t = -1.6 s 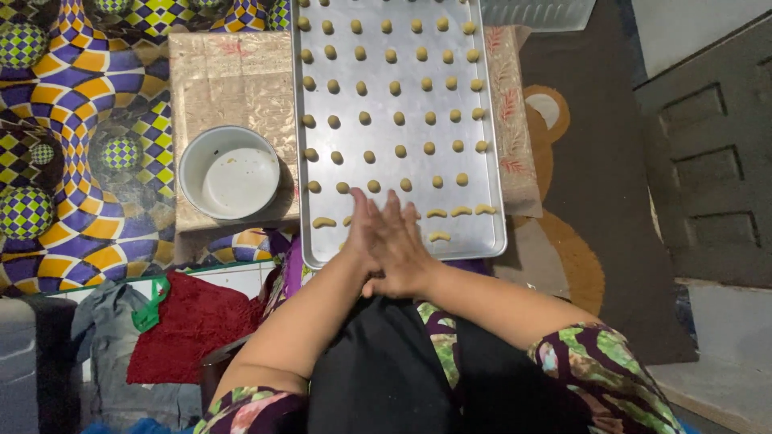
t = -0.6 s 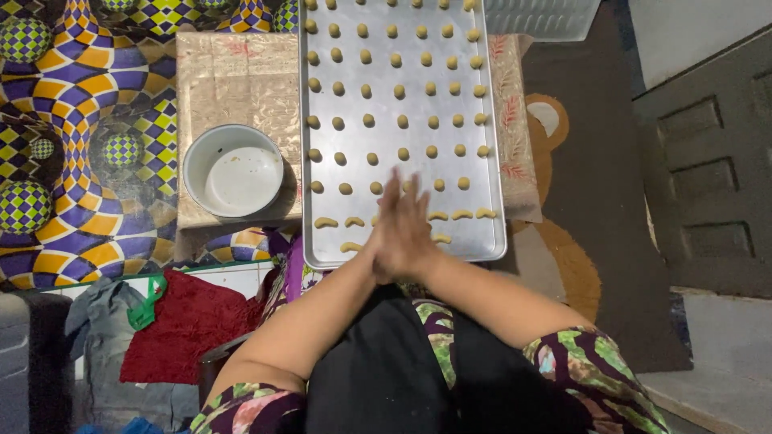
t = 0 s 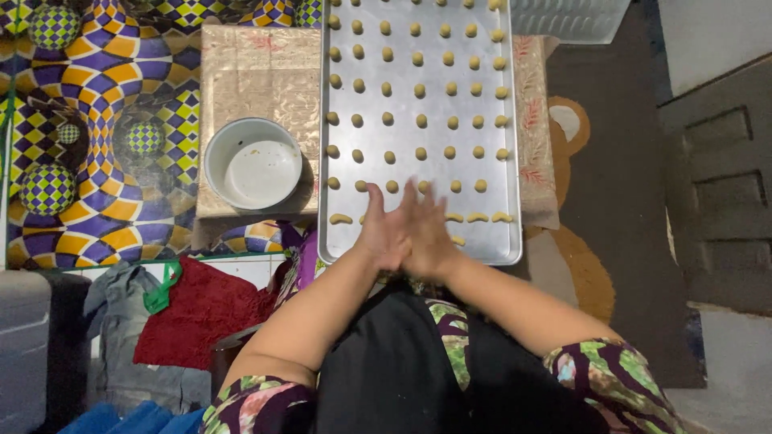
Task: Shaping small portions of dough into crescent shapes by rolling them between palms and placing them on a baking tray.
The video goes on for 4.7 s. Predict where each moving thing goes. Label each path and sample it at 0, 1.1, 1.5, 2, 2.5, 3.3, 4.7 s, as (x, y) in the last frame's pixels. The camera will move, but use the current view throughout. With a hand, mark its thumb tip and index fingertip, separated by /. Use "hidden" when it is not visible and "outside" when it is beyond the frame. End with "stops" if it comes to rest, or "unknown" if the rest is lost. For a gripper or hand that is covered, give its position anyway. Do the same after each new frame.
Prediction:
left hand: (364, 180)/(428, 190) (363, 192)/(412, 188) (372, 194)/(418, 189) (366, 189)/(414, 192) (376, 188)/(423, 192) (371, 187)/(426, 194) (366, 190)/(421, 192)
right hand: (389, 272)/(410, 189) (378, 300)/(375, 222) (382, 300)/(380, 222) (391, 270)/(407, 194) (395, 242)/(418, 178) (396, 241)/(418, 178) (382, 306)/(385, 236)

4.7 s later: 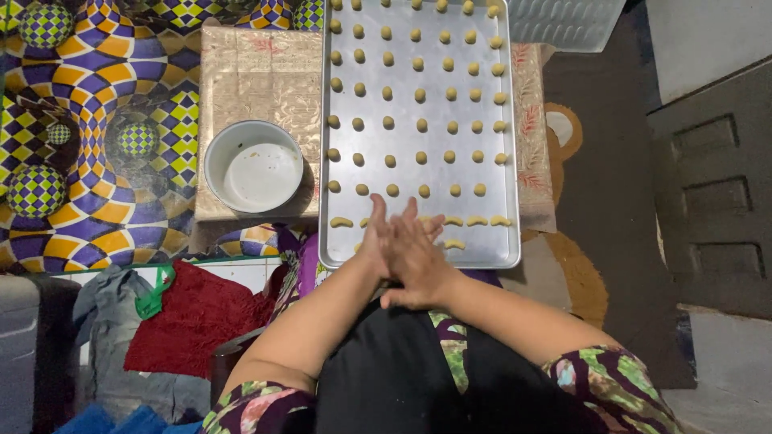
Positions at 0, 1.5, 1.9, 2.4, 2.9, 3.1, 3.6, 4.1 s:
left hand: (365, 194)/(419, 197) (373, 198)/(431, 210) (380, 208)/(426, 214) (368, 201)/(419, 199) (366, 197)/(406, 198) (372, 197)/(407, 200) (372, 201)/(424, 207) (359, 199)/(410, 197)
right hand: (381, 310)/(384, 240) (394, 254)/(399, 195) (395, 241)/(409, 187) (388, 268)/(396, 208) (388, 287)/(391, 221) (391, 275)/(390, 208) (389, 254)/(400, 197) (390, 277)/(393, 212)

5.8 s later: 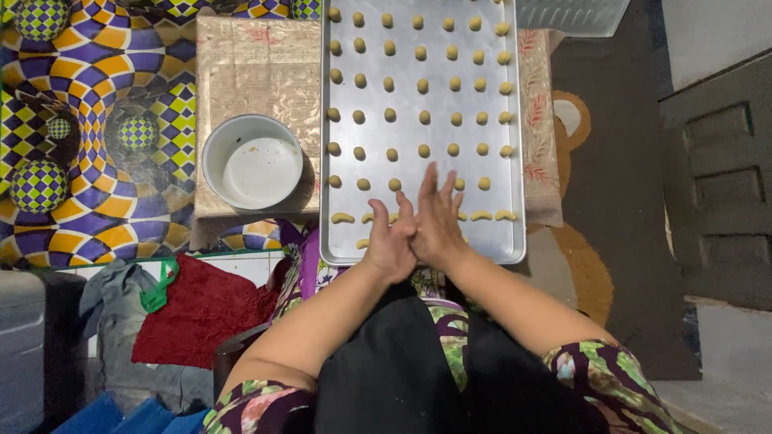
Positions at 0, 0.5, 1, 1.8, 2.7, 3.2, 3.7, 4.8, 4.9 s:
yellow dough piece: hidden hidden hidden hidden (407, 235) (414, 231) hidden (499, 181) (499, 181)
left hand: (360, 198)/(411, 185) (364, 192)/(423, 174) (359, 205)/(413, 192) (364, 200)/(412, 190) (367, 202)/(427, 200) (376, 198)/(405, 190) (411, 202)/(414, 199) (386, 198)/(393, 201) (387, 199)/(394, 202)
right hand: (398, 224)/(423, 170) (388, 256)/(396, 202) (387, 281)/(389, 216) (389, 265)/(404, 196) (406, 236)/(428, 169) (411, 243)/(410, 227) (417, 246)/(410, 243) (495, 188)/(494, 180) (494, 187)/(493, 180)

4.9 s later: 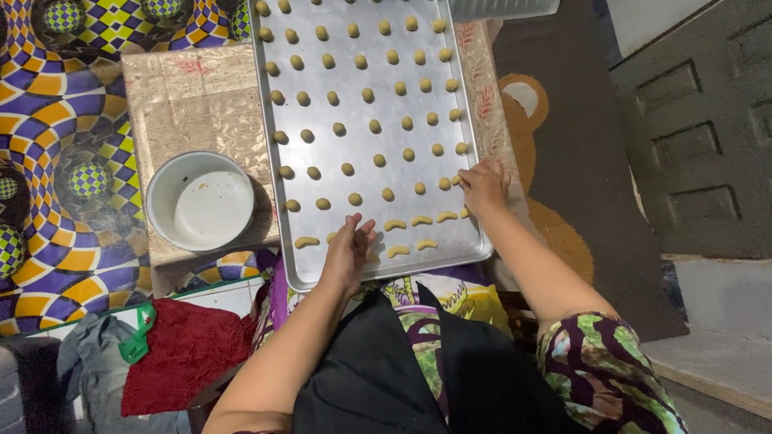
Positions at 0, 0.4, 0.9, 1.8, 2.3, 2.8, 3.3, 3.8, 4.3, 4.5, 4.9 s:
yellow dough piece: (444, 183) (444, 183) (422, 189) hidden hidden (368, 252) (369, 254) (370, 257) (371, 259) hidden hidden
left hand: (347, 215)/(357, 214) (353, 217)/(357, 215) (352, 217)/(358, 216) (335, 244)/(377, 222) (309, 217)/(364, 199) (316, 214)/(387, 209) (334, 234)/(375, 212) (317, 220)/(372, 210) (321, 221)/(378, 208) (315, 215)/(371, 201) (321, 212)/(371, 198)
right hand: (459, 180)/(457, 173) (477, 174)/(471, 162) (423, 201)/(423, 185) (346, 250)/(361, 187) (347, 298)/(337, 233) (353, 247)/(365, 186) (342, 265)/(357, 198) (350, 295)/(345, 223) (351, 265)/(370, 188) (346, 310)/(343, 226) (339, 286)/(345, 215)

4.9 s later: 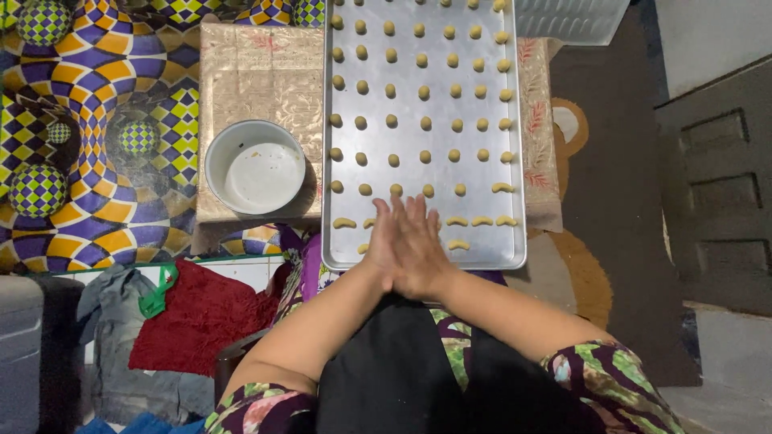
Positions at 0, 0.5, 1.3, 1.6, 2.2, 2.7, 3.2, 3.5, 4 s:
left hand: (371, 192)/(416, 188) (364, 192)/(414, 191) (367, 197)/(418, 187) (368, 204)/(416, 190) (367, 200)/(417, 190) (368, 200)/(413, 185) (367, 193)/(423, 182) (352, 198)/(413, 186) (377, 196)/(399, 190)
right hand: (376, 265)/(392, 199) (393, 271)/(400, 202) (386, 235)/(410, 180) (382, 299)/(396, 209) (394, 245)/(410, 188) (396, 244)/(424, 180) (393, 276)/(409, 191) (425, 232)/(424, 176) (412, 243)/(409, 229)

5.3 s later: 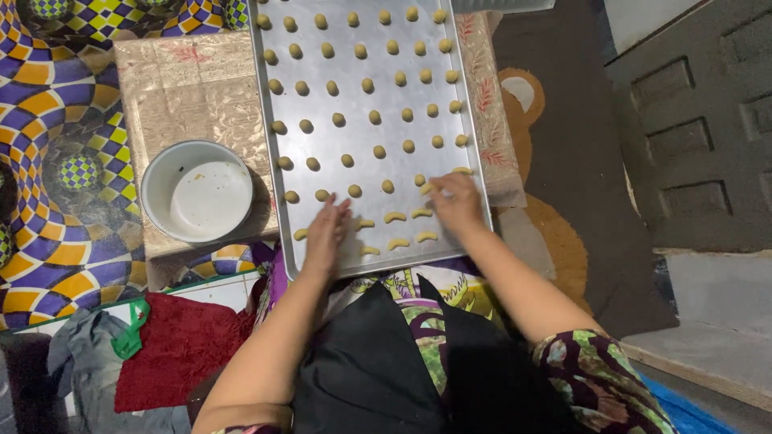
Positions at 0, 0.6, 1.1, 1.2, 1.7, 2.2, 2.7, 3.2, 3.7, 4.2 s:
yellow dough piece: (427, 188) (435, 178) stops
yellow dough piece: (420, 180) (420, 180) (420, 180) (420, 180) (420, 180) (404, 186) hidden hidden hidden hidden
left hand: (332, 204)/(331, 193) (309, 225)/(286, 204) (312, 227)/(293, 206) (312, 226)/(292, 206) (312, 227)/(294, 207) (308, 209)/(300, 194) (338, 190)/(389, 194) (326, 215)/(370, 193) (327, 193)/(394, 197) (320, 197)/(386, 198)
right hand: (430, 193)/(429, 185) (440, 181)/(439, 172) (457, 186)/(458, 165) (461, 183)/(461, 166) (461, 176)/(460, 164) (401, 194)/(402, 182) (351, 235)/(346, 182) (347, 289)/(341, 216) (345, 245)/(365, 175) (337, 272)/(344, 203)

